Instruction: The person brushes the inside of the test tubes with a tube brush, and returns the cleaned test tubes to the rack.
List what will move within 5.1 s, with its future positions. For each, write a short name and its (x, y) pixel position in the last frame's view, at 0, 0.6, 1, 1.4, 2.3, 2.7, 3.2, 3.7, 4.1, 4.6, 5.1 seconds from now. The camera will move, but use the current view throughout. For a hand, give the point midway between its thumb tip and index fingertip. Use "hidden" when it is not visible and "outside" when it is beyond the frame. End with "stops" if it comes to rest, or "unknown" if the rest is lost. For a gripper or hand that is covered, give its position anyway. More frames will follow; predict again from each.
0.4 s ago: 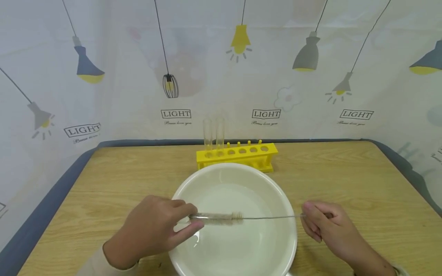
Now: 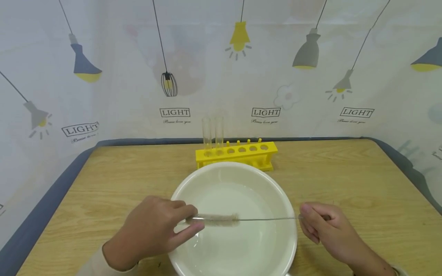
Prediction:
wire tube brush with tan bristles: (242, 220) (241, 226) (235, 232) (234, 236) (227, 247) (224, 250) (223, 254) (227, 257) (223, 247) (224, 241) (224, 237)
clear glass test tube: (204, 219) (211, 225) (213, 232) (216, 237) (226, 251) (228, 255) (231, 261) (237, 262) (230, 252) (228, 244) (227, 240)
left hand: (199, 218) (202, 224) (207, 230) (211, 234) (220, 245) (222, 249) (226, 252) (226, 254) (222, 247) (218, 240) (217, 237)
right hand: (306, 215) (303, 222) (298, 229) (296, 232) (287, 244) (286, 251) (282, 259) (291, 260) (286, 255) (289, 250) (290, 246)

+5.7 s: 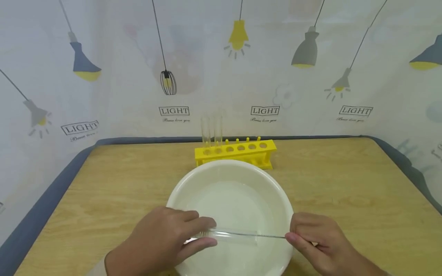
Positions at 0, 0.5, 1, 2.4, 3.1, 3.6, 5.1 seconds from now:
wire tube brush with tan bristles: (225, 232) (230, 227) (233, 222) (243, 214) (246, 209) (247, 207) (250, 204)
clear glass test tube: (223, 235) (217, 226) (214, 221) (208, 213) (203, 209) (203, 206) (202, 204)
left hand: (216, 231) (212, 225) (209, 220) (203, 211) (200, 208) (198, 205) (197, 203)
right hand: (290, 240) (290, 233) (296, 228) (306, 213) (310, 210) (311, 206) (314, 202)

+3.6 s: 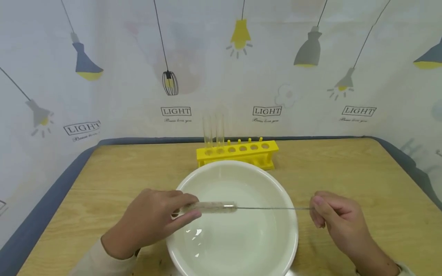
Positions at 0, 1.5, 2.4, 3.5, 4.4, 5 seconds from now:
wire tube brush with tan bristles: (249, 208) (252, 205) (251, 205) (255, 197) (255, 211) (249, 234)
clear glass test tube: (205, 207) (204, 205) (197, 203) (183, 194) (179, 182) (182, 184)
left hand: (200, 206) (199, 204) (192, 201) (179, 194) (167, 187) (178, 187)
right hand: (314, 208) (317, 204) (315, 203) (323, 199) (321, 199) (300, 211)

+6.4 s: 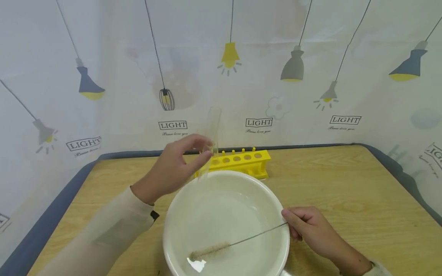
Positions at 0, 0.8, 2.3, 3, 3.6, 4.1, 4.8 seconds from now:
clear glass test tube: (210, 143) (219, 122) (225, 126) (222, 134) (221, 138) stops
left hand: (214, 149) (222, 119) (231, 135) (227, 140) (226, 139) (227, 145) unknown

